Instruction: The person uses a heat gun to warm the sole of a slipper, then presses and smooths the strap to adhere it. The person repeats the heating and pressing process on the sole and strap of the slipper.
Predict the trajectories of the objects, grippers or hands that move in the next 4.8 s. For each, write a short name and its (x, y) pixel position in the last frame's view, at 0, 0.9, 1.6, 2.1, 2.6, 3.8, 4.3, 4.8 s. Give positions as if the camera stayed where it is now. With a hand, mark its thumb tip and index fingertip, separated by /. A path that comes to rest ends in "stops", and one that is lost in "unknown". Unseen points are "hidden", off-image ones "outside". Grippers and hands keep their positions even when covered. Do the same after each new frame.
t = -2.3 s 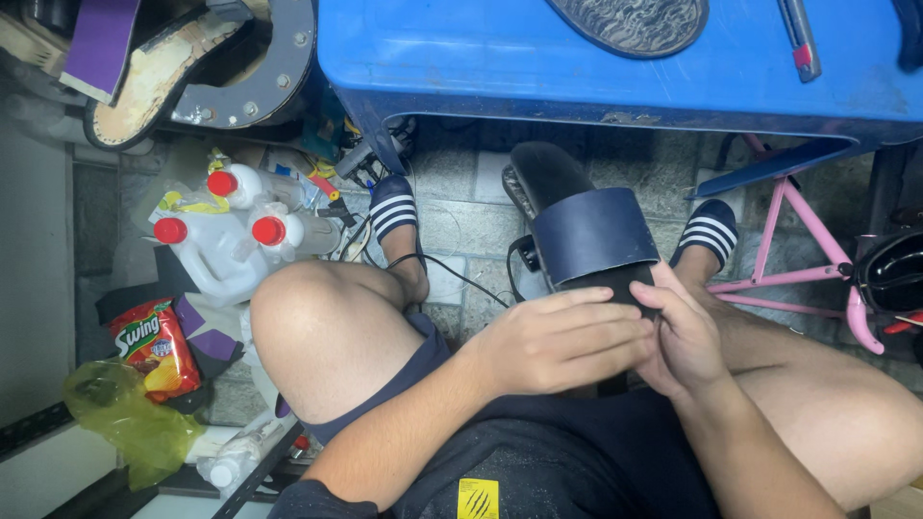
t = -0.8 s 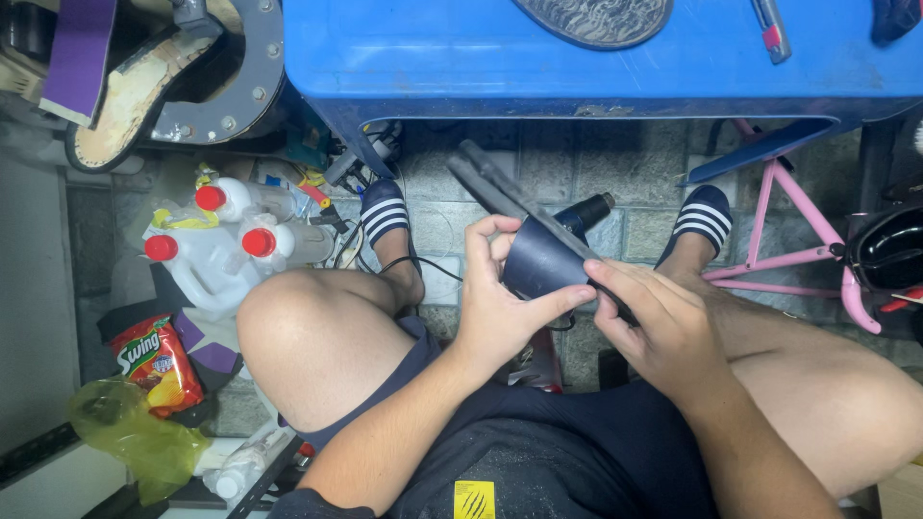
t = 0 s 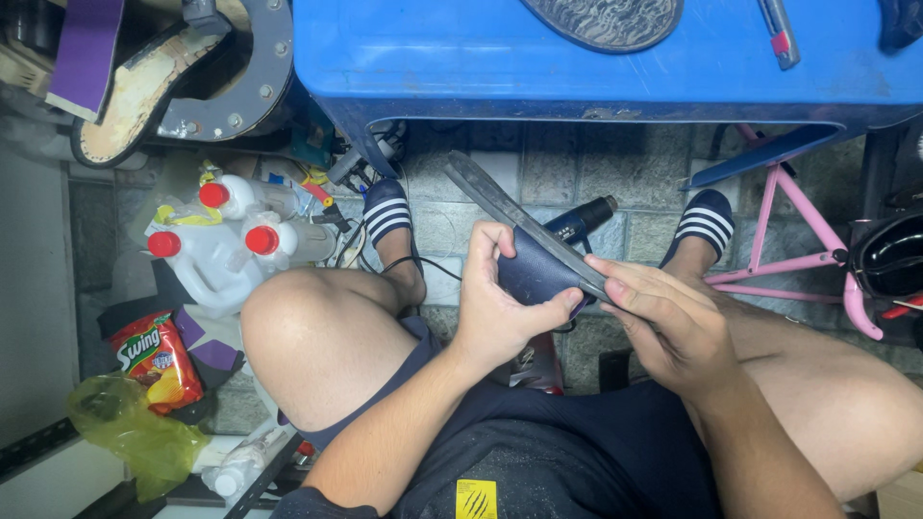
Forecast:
navy slide slipper with black footbed: (545, 259) (556, 270) (574, 275) (536, 330) (573, 315) (520, 260) (643, 270) (603, 284)
worn grey treaded outsole: (528, 225) (544, 235) (453, 274) (430, 366) (541, 301) hidden (612, 271) (605, 173)
left hand: (575, 294)/(513, 254) (561, 285)/(508, 248) (556, 378)/(464, 193) (562, 350)/(548, 255) (585, 373)/(554, 267) (511, 270)/(479, 217) (596, 404)/(587, 304) (578, 304)/(554, 233)
right hand: (604, 303)/(608, 280) (630, 289)/(641, 258) (665, 251)/(645, 228) (611, 275)/(604, 240) (625, 274)/(637, 225) (624, 301)/(565, 256) (657, 241)/(614, 248) (598, 275)/(609, 244)

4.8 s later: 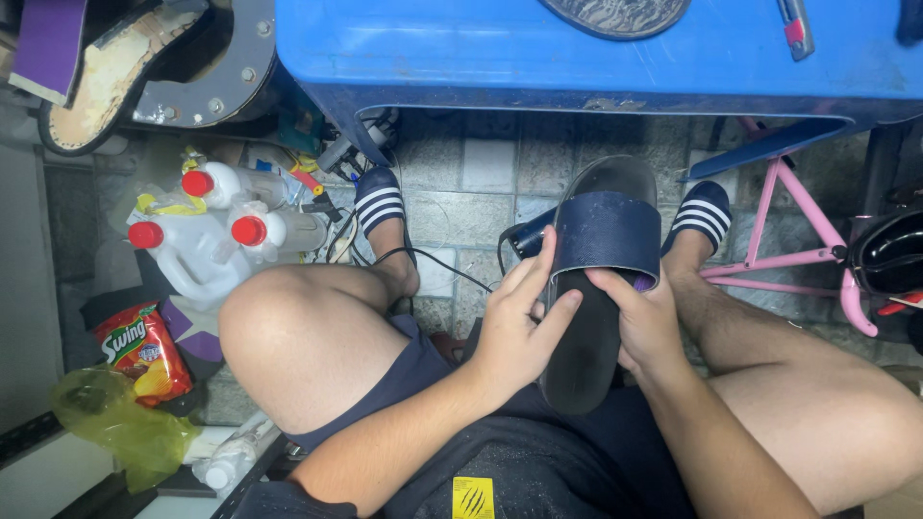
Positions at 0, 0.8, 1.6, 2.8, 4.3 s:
navy slide slipper with black footbed: (598, 281) (598, 275) (594, 267) (521, 252) (610, 263)
worn grey treaded outsole: (603, 166) hidden hidden (482, 267) hidden
left hand: (574, 302)/(550, 228) (573, 302)/(545, 227) (563, 294)/(538, 226) (528, 273)/(533, 241) (625, 349)/(661, 341)
right hand: (594, 271)/(605, 239) (592, 272)/(661, 188) (589, 267)/(669, 191) (584, 287)/(562, 244) (659, 223)/(620, 172)

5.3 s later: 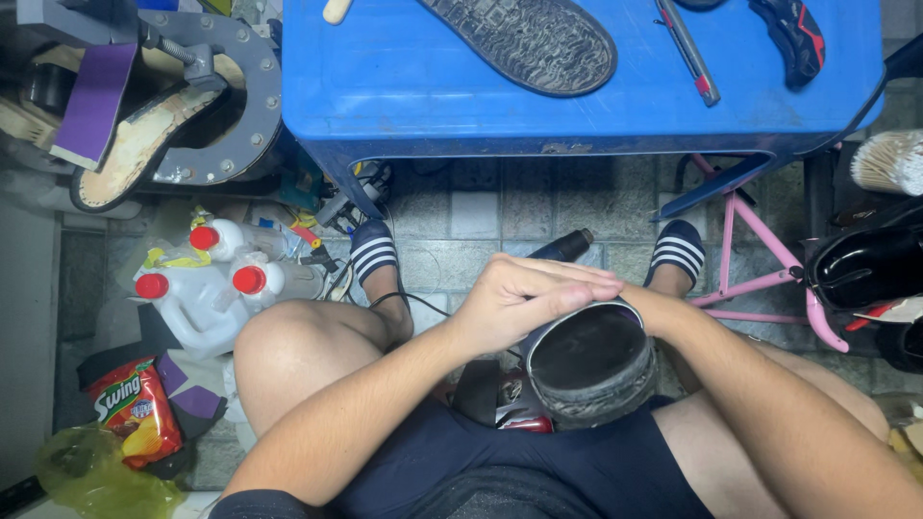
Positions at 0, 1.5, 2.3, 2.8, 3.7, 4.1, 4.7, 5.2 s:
navy slide slipper with black footbed: (588, 343) (565, 268) (567, 253) (593, 287) (589, 296) (578, 285) (688, 98) (573, 12)
worn grey treaded outsole: (594, 401) hidden hidden (547, 279) (546, 295) (515, 274) (456, 264) (408, 93)
left hand: (582, 296)/(600, 294) (520, 266)/(523, 211) (520, 273)/(518, 198) (573, 351)/(526, 212) (584, 360)/(515, 224) (554, 342)/(513, 207) (408, 201)/(468, 201) (370, 63)/(369, 48)
right hand: (590, 319)/(563, 300) (596, 289)/(603, 201) (557, 334)/(556, 268) (581, 353)/(554, 272) (577, 364)/(541, 286) (573, 361)/(554, 285) (651, 214)/(729, 116) (595, 97)/(621, 44)

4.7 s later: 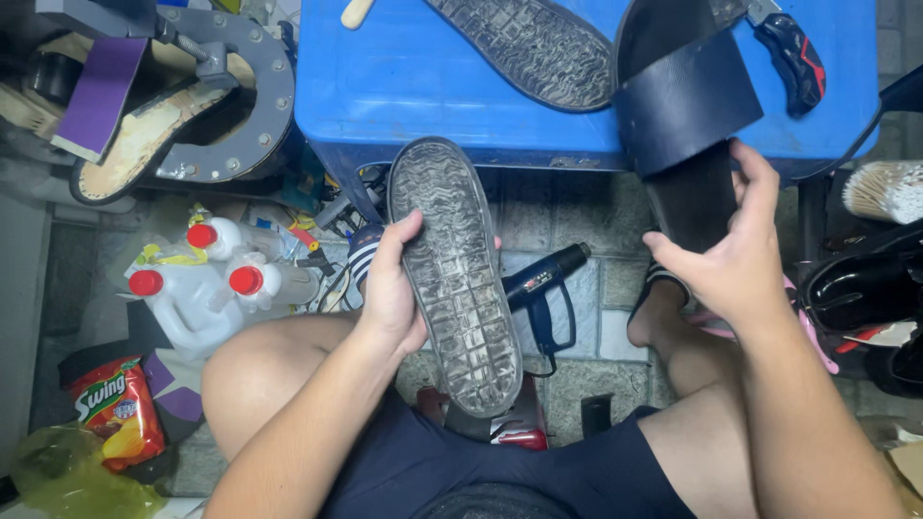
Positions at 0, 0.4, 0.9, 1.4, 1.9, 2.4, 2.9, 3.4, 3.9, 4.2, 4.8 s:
navy slide slipper with black footbed: (685, 123) (578, 27) (659, 31) (744, 35) (835, 39) stops
worn grey treaded outsole: (454, 277) (413, 103) (403, 51) (396, 48) stops
dark slipper sole: hidden outside outside outside outside outside outside (694, 250) (620, 297) (564, 271) (422, 285)
navy strap with purple lining: (101, 98) (101, 98) (101, 98) (89, 51) (111, 82) (241, 220) (473, 269) (491, 232) (473, 238) (473, 238) (473, 248)
dark blue heat gun: (542, 277) (542, 277) (542, 277) (542, 277) (542, 277) (542, 277) (542, 277) (542, 277) (544, 295) (532, 304) (534, 297)
left hand: (409, 212)/(469, 214) (378, 72)/(377, 56) (405, 92)/(348, 27) (170, 94)/(140, 94) (145, 113)/(93, 97) (248, 275)/(207, 245) (480, 280)/(444, 262) (483, 259)/(471, 214) (523, 297)/(510, 280) (515, 280)/(526, 286) (429, 285)/(410, 265)
right hand: (648, 238)/(728, 147) (598, 119)/(628, 70) unknown

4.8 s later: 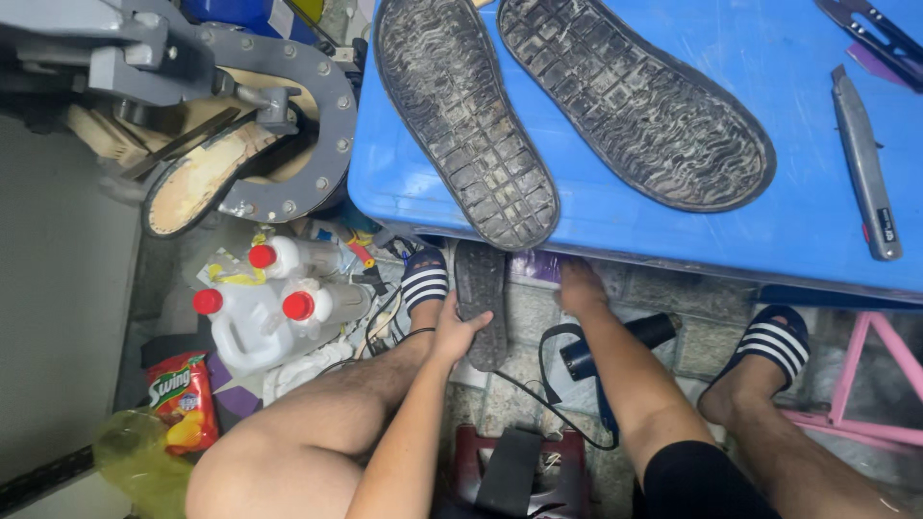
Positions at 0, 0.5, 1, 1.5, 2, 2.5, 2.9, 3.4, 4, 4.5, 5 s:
dark slipper sole: (480, 300) (488, 292) (542, 298) (550, 317) (562, 318) (564, 324) (567, 328) (569, 335) (554, 319) (547, 291) (551, 282)
navy strap with purple lining: (539, 267) (560, 277) (639, 313) (643, 327) (656, 310) (668, 308) (668, 307) (668, 306) (690, 313) (626, 320) (623, 291)
left hand: (488, 312)/(470, 286) (491, 291)/(482, 280) (547, 293)/(543, 282) (554, 305)/(551, 294) (564, 312)/(541, 295) (564, 314)/(541, 298) (565, 315)/(543, 300) (566, 315)/(543, 298) (541, 309)/(529, 278) (532, 294)/(525, 254) (580, 377)/(572, 334)
right hand: (558, 290)/(564, 259) (570, 297)/(578, 274) (638, 357)/(655, 334) (630, 362)/(654, 320) (644, 296)/(632, 292) (626, 297)/(625, 289) (624, 295)/(625, 292) (622, 293)/(621, 290) (640, 301)/(656, 292) (612, 297)/(609, 275) (593, 293)/(583, 269)

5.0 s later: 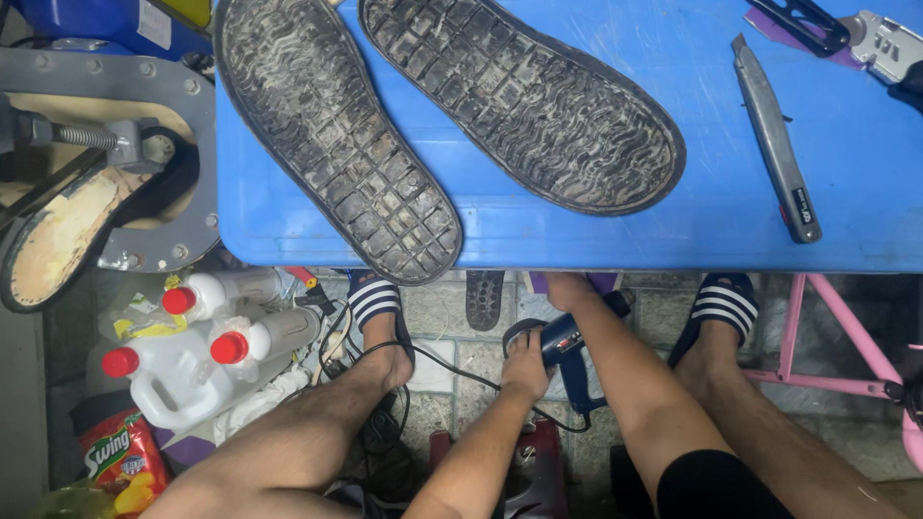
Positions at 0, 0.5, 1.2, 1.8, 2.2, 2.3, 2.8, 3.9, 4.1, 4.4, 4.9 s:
dark slipper sole: (485, 297) (485, 297) (485, 297) (494, 285) (499, 256) (500, 257) (493, 276) (486, 276) stops
navy strap with purple lining: (574, 283) (575, 321) stops
dark blue heat gun: (562, 334) (586, 340) (575, 364) (588, 336) (599, 334) (607, 327) (563, 314) (527, 308) (530, 300) stops
left hand: (552, 370)/(538, 327) (575, 384)/(544, 344) (571, 308)/(541, 329) (499, 331)/(500, 308) (520, 319)/(521, 283) (525, 321)/(517, 283) (507, 340)/(504, 301) (425, 426)/(409, 371) (217, 451)/(239, 427) (293, 385)/(299, 386) (321, 376)/(320, 379)
right hand: (553, 281)/(540, 258) (605, 316)/(622, 306) (580, 362)/(584, 370) (595, 338)/(598, 316) (593, 358)/(605, 330) (595, 353)/(607, 329) (565, 328)/(580, 310) (540, 307)/(552, 284) (543, 304)/(553, 285) (542, 303)/(555, 287) (549, 308)/(560, 291)

